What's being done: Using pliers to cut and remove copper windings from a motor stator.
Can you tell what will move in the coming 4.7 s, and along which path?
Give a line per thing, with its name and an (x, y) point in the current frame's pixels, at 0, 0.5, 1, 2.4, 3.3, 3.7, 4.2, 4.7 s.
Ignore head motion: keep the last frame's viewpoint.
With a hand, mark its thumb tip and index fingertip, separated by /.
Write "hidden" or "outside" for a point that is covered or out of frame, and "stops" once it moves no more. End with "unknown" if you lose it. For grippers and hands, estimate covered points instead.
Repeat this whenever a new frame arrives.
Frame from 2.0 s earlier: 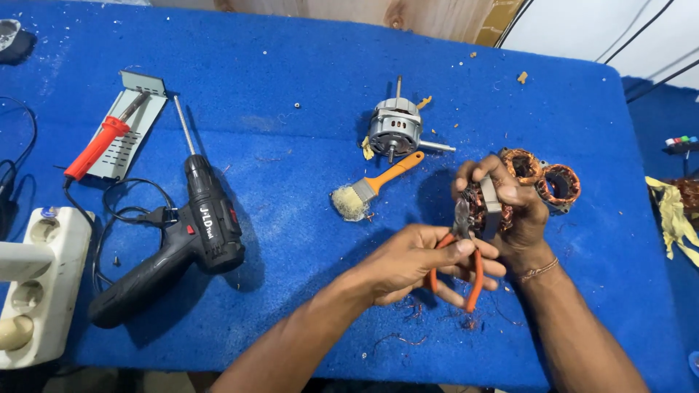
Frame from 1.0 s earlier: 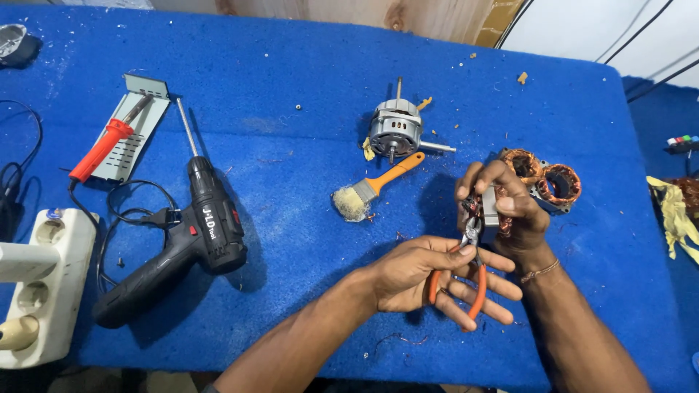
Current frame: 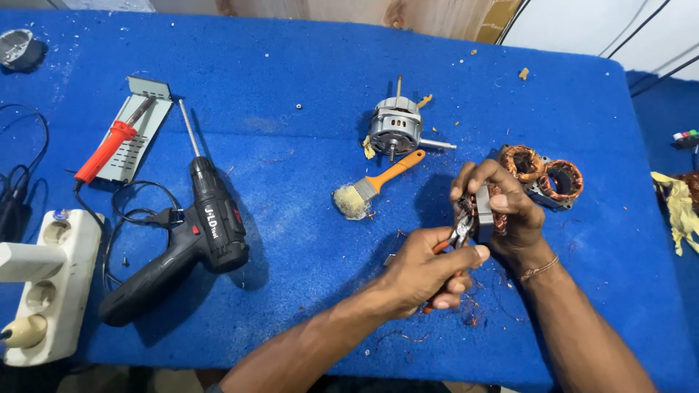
orange-handled cutting pliers: (452, 247) (456, 244) (459, 249) (446, 249) (417, 220) (394, 198) (436, 225) (461, 249)
motor stator with copper windings: (482, 212) (481, 206) (479, 209) (468, 213) (480, 213) (509, 200) (497, 203) (494, 203)
left hand: (482, 257)/(474, 266) (482, 240)/(477, 254) (468, 227)/(491, 250) (481, 248)/(452, 261) (448, 203)/(446, 216) (422, 185)/(421, 191) (458, 217)/(458, 228) (480, 240)/(482, 251)
right hand: (497, 207)/(476, 191) (495, 203)/(475, 185) (490, 206)/(470, 190) (477, 212)/(455, 196) (495, 204)/(463, 188) (533, 190)/(492, 165) (521, 185)/(476, 171) (512, 189)/(475, 173)

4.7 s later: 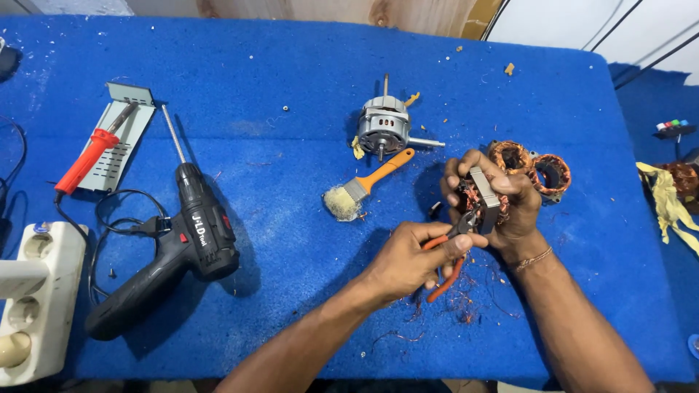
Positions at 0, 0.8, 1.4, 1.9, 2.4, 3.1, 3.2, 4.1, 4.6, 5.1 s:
orange-handled cutting pliers: (451, 247) (456, 262) (447, 259) (472, 290) (426, 230) (409, 219) (418, 224) (448, 245) (450, 249) (449, 251)
motor stator with copper windings: (482, 200) (470, 207) (464, 210) (474, 210) (476, 207) (451, 199) (457, 197) (469, 192) (466, 198) (466, 199)
left hand: (470, 237)/(472, 248) (466, 237)/(490, 278) (491, 252)/(454, 274) (510, 299)/(463, 306) (466, 231)/(457, 230) (433, 200)/(439, 212) (448, 209)/(455, 216) (463, 228)/(483, 250) (471, 233)/(482, 259) (466, 229)/(488, 262)
right hand: (500, 186)/(463, 171) (484, 199)/(455, 184) (477, 203)/(449, 187) (485, 195)/(451, 188) (491, 190)/(453, 182) (457, 197)/(421, 165) (477, 186)/(425, 166) (489, 167)/(438, 167) (481, 172)/(431, 175) (482, 176)/(432, 180)

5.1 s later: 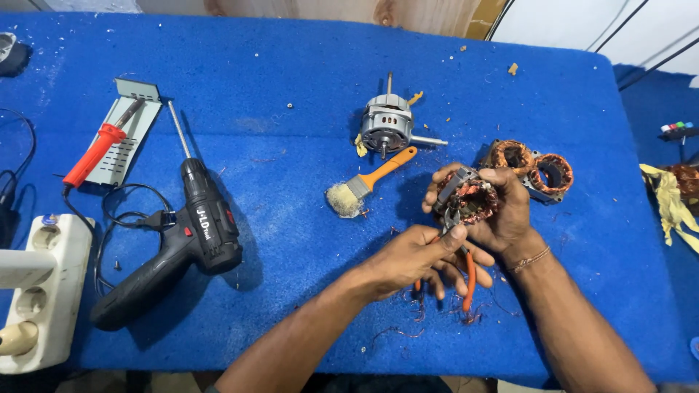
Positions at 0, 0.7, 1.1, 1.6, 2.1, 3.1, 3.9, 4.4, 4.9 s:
orange-handled cutting pliers: (450, 249) (454, 275) (444, 261) (441, 253) (440, 245) (451, 251) (427, 236) (455, 254) (414, 216)
motor stator with copper windings: (467, 198) (478, 218) (473, 209) (473, 207) (472, 198) (465, 200) (459, 200) (468, 189) (465, 198)
left hand: (467, 227)/(488, 260) (473, 254)/(483, 297) (491, 262)/(454, 282) (466, 255)/(454, 275) (466, 239)/(463, 259) (475, 248)/(493, 256) (444, 234)/(434, 258) (472, 249)/(448, 276) (442, 204)/(438, 218)
right hand: (484, 174)/(434, 178) (496, 199)/(450, 215) (494, 187)/(445, 199) (481, 183)/(435, 194) (482, 169)/(440, 175) (479, 175)/(435, 179) (469, 177)/(435, 174) (481, 161)/(447, 162) (479, 174)/(444, 165)

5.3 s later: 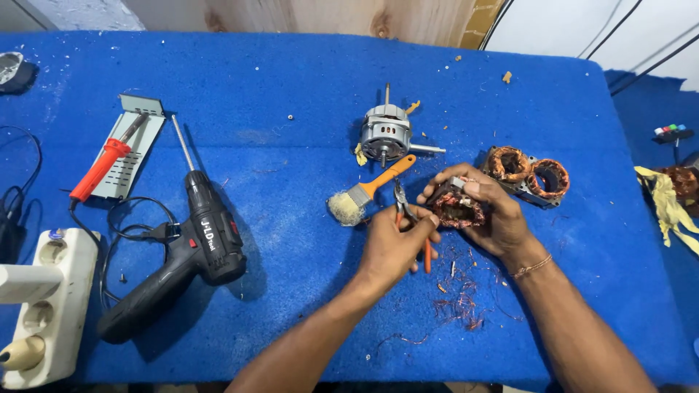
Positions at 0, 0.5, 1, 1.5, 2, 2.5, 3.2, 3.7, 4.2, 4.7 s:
orange-handled cutting pliers: (408, 221) (407, 221) (406, 220) (411, 221) (408, 218) (417, 221) (420, 224) (423, 218) (446, 236) (437, 229)
motor stator with copper windings: (457, 204) (457, 204) (457, 203) (455, 205) (459, 198) (450, 205) (455, 200) (460, 181) (459, 184) (449, 193)
left hand: (435, 220)/(433, 220) (435, 217)/(433, 214) (431, 216)/(432, 210) (432, 222)/(430, 219) (433, 212)/(433, 207) (433, 221)/(425, 223) (435, 226)/(425, 230) (433, 224)/(443, 212) (461, 244)/(467, 238) (453, 234)/(461, 228)
right hand: (468, 190)/(437, 178) (468, 187)/(437, 176) (468, 186)/(436, 174) (459, 179)/(429, 178) (467, 173)/(435, 170) (458, 177)/(428, 176) (463, 172)/(432, 172) (481, 159)/(452, 163) (479, 155)/(429, 169) (467, 170)/(431, 162)

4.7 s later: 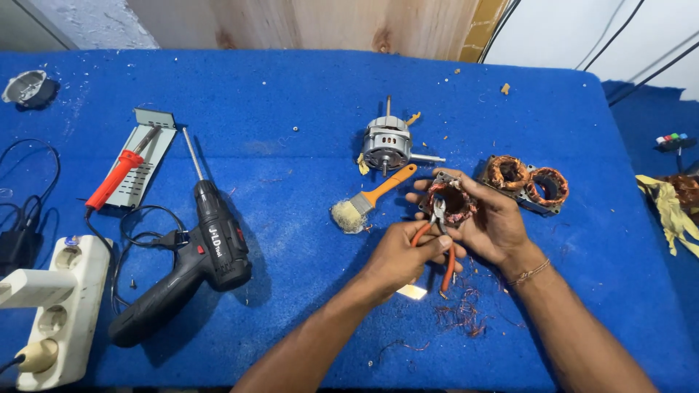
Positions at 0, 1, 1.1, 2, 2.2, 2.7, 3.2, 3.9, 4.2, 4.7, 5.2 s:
orange-handled cutting pliers: (438, 236) (448, 251) (450, 250) (450, 268) (449, 271) (450, 270) (452, 261) (438, 244) (434, 242) (429, 239) (426, 234)
motor stator with copper windings: (449, 201) (446, 205) (448, 207) (447, 217) (444, 224) (446, 228) (453, 217) (462, 210) (464, 209) (466, 200) (454, 195)
left hand: (454, 241)/(461, 235) (461, 254)/(467, 254) (462, 254)/(469, 254) (464, 268)/(464, 275) (466, 271)/(463, 276) (467, 266)/(470, 275) (466, 249)/(483, 259) (450, 230)/(465, 244) (445, 226)/(459, 237) (436, 215)/(450, 232) (435, 213)/(445, 226)
right hand: (466, 178)/(431, 171) (461, 189)/(432, 175) (460, 187)/(431, 178) (451, 191)/(423, 195) (441, 205)/(416, 208) (440, 205)/(416, 209) (456, 185)/(429, 195) (473, 166)/(439, 184) (476, 163)/(442, 180) (483, 162)/(448, 171) (473, 184)/(438, 164)

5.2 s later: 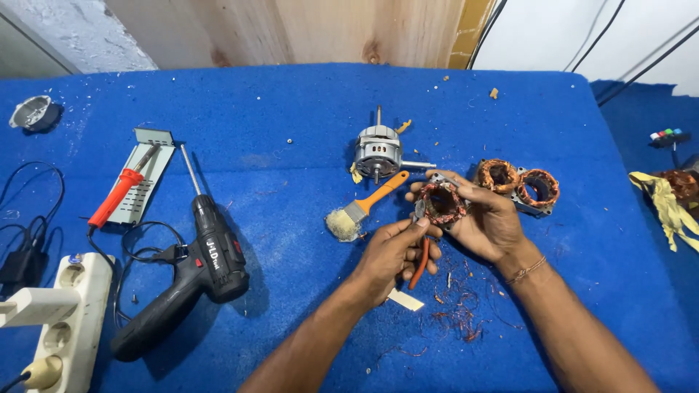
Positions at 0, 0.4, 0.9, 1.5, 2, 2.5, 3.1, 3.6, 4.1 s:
orange-handled cutting pliers: (418, 240) (421, 241) (420, 250) (422, 253) (421, 248) (405, 227) (421, 239) (425, 253) (428, 255)
motor stator with copper windings: (442, 201) (461, 199) (533, 157) (507, 159) (508, 150) (515, 154) (507, 155) (515, 157) (515, 157)
left hand: (425, 219)/(437, 231) (430, 223)/(443, 236) (436, 238)/(442, 250) (441, 247)/(446, 255) (441, 241)/(444, 248) (420, 214)/(426, 225) (429, 246)/(420, 231) (440, 254)/(421, 236) (438, 247)/(425, 240)
right hand: (460, 190)/(426, 171) (476, 202)/(442, 165) (499, 165)/(541, 126) (499, 164)/(520, 133) (501, 156)/(517, 131) (512, 162)/(521, 146) (479, 178)/(478, 169) (472, 182)/(465, 181) (479, 180)/(473, 181)

